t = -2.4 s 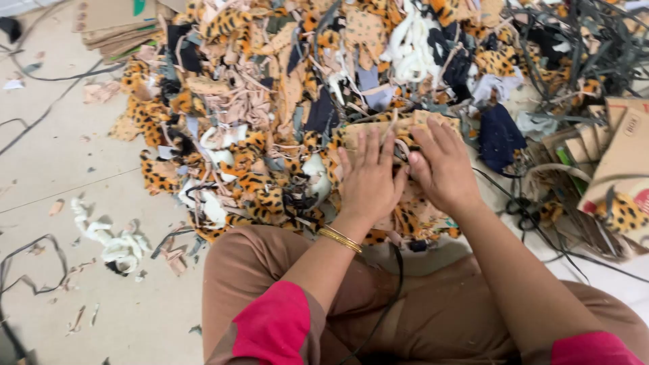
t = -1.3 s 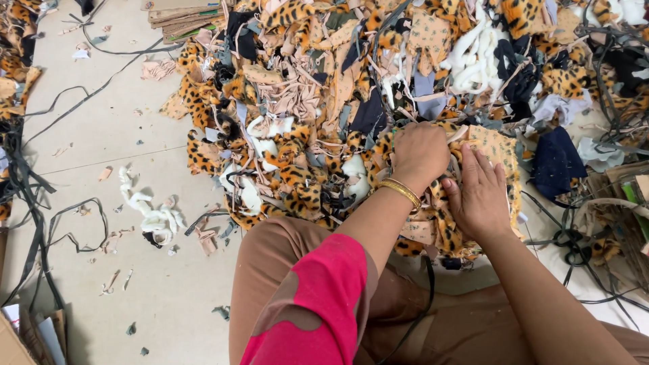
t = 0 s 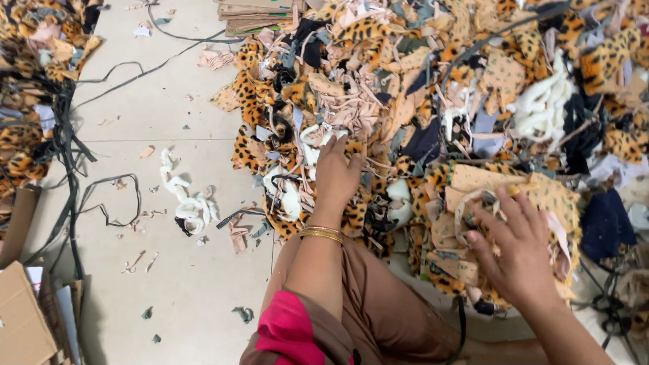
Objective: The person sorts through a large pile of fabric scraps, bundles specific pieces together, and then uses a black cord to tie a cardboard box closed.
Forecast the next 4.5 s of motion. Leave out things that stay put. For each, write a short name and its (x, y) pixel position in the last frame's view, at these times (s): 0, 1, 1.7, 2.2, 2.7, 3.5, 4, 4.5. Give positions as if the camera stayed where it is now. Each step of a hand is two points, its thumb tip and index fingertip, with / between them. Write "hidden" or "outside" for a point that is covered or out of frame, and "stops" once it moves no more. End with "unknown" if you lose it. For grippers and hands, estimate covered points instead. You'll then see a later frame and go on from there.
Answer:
bunch of long pink fabric strips: (353, 107) (352, 105) (346, 110) (344, 119) (344, 115) (365, 154) (501, 222) (647, 237)
left hand: (358, 155)/(344, 138) (312, 120)/(324, 124) (331, 127)/(333, 127) (321, 126)/(330, 131) (333, 130)/(335, 132) (357, 121)/(365, 128) (521, 237)/(511, 234) (485, 222)/(493, 201)
right hand: (472, 238)/(473, 205) (345, 126)/(343, 122) (352, 101)/(348, 90) (340, 133)/(342, 129) (351, 107)/(345, 84) (361, 163)/(353, 154) (498, 241)/(487, 215) outside

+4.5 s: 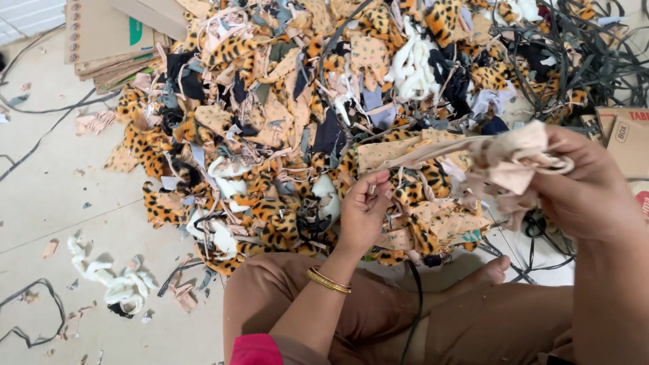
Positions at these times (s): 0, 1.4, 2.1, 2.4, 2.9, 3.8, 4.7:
bunch of long pink fabric strips: (504, 162) (398, 159) (399, 159) (393, 163) (391, 158) (395, 169) (402, 174)
left hand: (389, 194)/(388, 173) (369, 174)/(373, 167) (369, 171)/(371, 165) (368, 174)/(369, 150) (388, 175)/(384, 151) (418, 203)/(392, 151) (422, 212)/(392, 157)
right hand: (521, 181)/(506, 155) (429, 149)/(429, 141) (421, 135)/(412, 122) (408, 152)/(415, 141) (398, 155)/(397, 132) (394, 151)/(382, 145) (407, 156)/(404, 124)

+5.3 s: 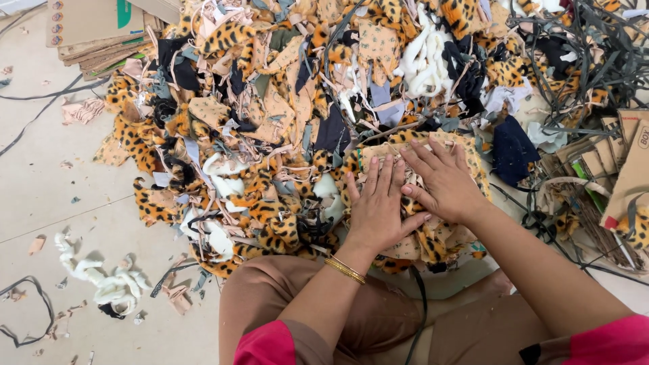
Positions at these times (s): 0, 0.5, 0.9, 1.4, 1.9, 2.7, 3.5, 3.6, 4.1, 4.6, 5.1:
curled white fabric scrap: (224, 177) (224, 177) (224, 177) (224, 177) (224, 177) (214, 166) (220, 161) (219, 160) (226, 200) stops
left hand: (431, 217)/(401, 162) (433, 217)/(402, 162) (435, 220)/(410, 159) (332, 177)/(319, 147) (230, 181)/(217, 167) (205, 174)/(206, 177) (189, 174)/(209, 166) (188, 169)/(211, 161) (220, 148)/(231, 145) (204, 175)/(218, 175) (221, 163)/(208, 173)
right hand: (400, 189)/(401, 150) (388, 164)/(394, 156) (432, 163)/(438, 130) (402, 201)/(397, 168) (375, 219)/(379, 201) (259, 155)/(243, 139) (239, 167)/(240, 163) (243, 170)/(247, 166) (228, 173)/(208, 145) (213, 138)/(207, 94) (237, 120)/(233, 121)

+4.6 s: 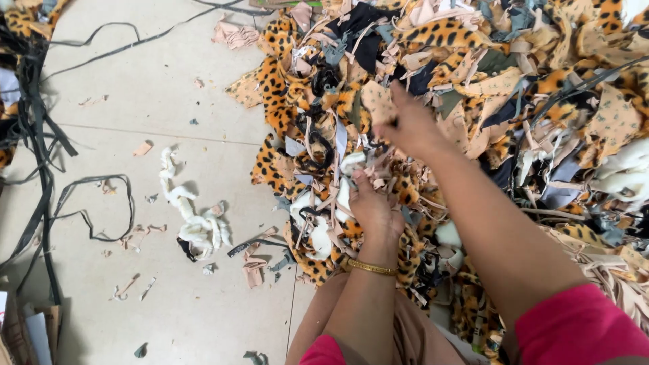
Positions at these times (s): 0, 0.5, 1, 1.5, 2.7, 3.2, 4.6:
bunch of pink and dotted beige scraps: (377, 180) (382, 161) (403, 143) (419, 192) (628, 332) (515, 296) (525, 293)
left hand: (354, 173)/(368, 180) (387, 173)/(370, 178) (392, 164)/(386, 155) (428, 181)/(418, 175) outside/(629, 346) (556, 329)/(524, 292) outside/(584, 309)
right hand: (375, 136)/(393, 88) (402, 126)/(395, 125) (413, 162)/(397, 156) (441, 140)/(400, 133) outside outside/(595, 340) outside/(613, 361)

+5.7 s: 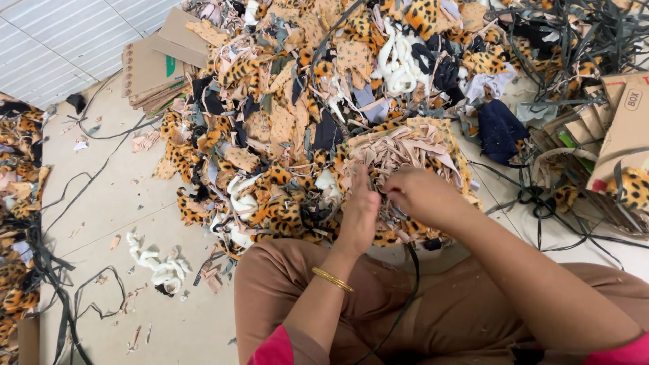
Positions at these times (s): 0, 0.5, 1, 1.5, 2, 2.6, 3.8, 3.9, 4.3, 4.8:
bunch of pink and dotted beige scraps: (390, 198) (401, 176) stops
handful of small pink and grey scraps: hidden hidden hidden hidden hidden (250, 204) (240, 197) (246, 217) (235, 168) (247, 215)
curled white fabric scrap: (241, 195) (241, 195) (241, 195) (241, 195) (233, 187) (245, 187) (289, 151) stops
left hand: (372, 190)/(362, 164) (385, 178)/(365, 154) (393, 178)/(381, 153) (386, 177)/(372, 148) (254, 190)/(239, 181) (232, 206)/(238, 198) (209, 215)/(212, 209) (236, 212)/(226, 210) (190, 212)/(197, 207) (167, 208)/(171, 196)
right hand: (390, 199)/(388, 199) (397, 159)/(401, 141) (394, 168)/(390, 148) (394, 163)/(391, 139) (320, 213)/(314, 196) (263, 198)/(252, 193) (239, 199)/(231, 196) (252, 221)/(246, 215) (233, 167)/(224, 173) (247, 217)/(243, 213)

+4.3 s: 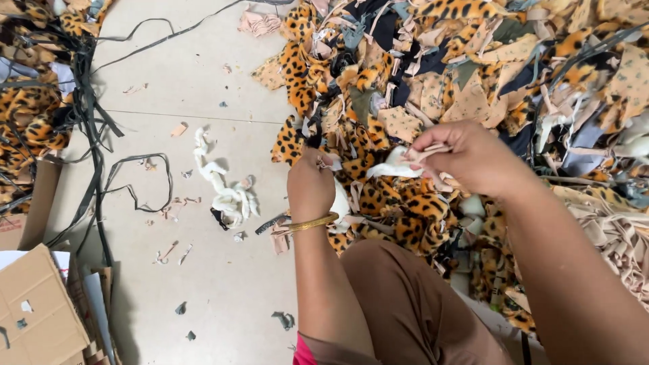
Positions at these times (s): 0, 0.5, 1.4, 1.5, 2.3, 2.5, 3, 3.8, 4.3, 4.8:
handful of small pink and grey scraps: (430, 160) (364, 198) (402, 165) (399, 155) (412, 105) (386, 159) (382, 111) (385, 177) (383, 113) (479, 116)
square white fleece scrap: (396, 165) (396, 165) hidden hidden (409, 168) (406, 178) stops
olive green fabric scrap: (360, 103) (360, 103) (360, 103) (360, 103) (360, 103) (360, 103) (360, 103) (360, 103) (368, 123) (456, 118)
left hand: (322, 172)/(331, 168) (314, 163)/(326, 150) (358, 147)/(368, 122) (384, 140)/(376, 109) (385, 182)/(381, 168) (363, 156)/(365, 154) (366, 186)/(377, 185) (362, 164)/(362, 141) (364, 141)/(343, 130) (346, 169)/(347, 151)
right hand: (429, 157)/(409, 157) (365, 201)/(358, 191) (407, 151)/(402, 135) (402, 158)/(390, 130) (397, 127)/(409, 105) (385, 171)/(382, 160) (381, 132)/(376, 93) (397, 182)/(378, 173) (392, 126)/(373, 95) (479, 133)/(466, 130)

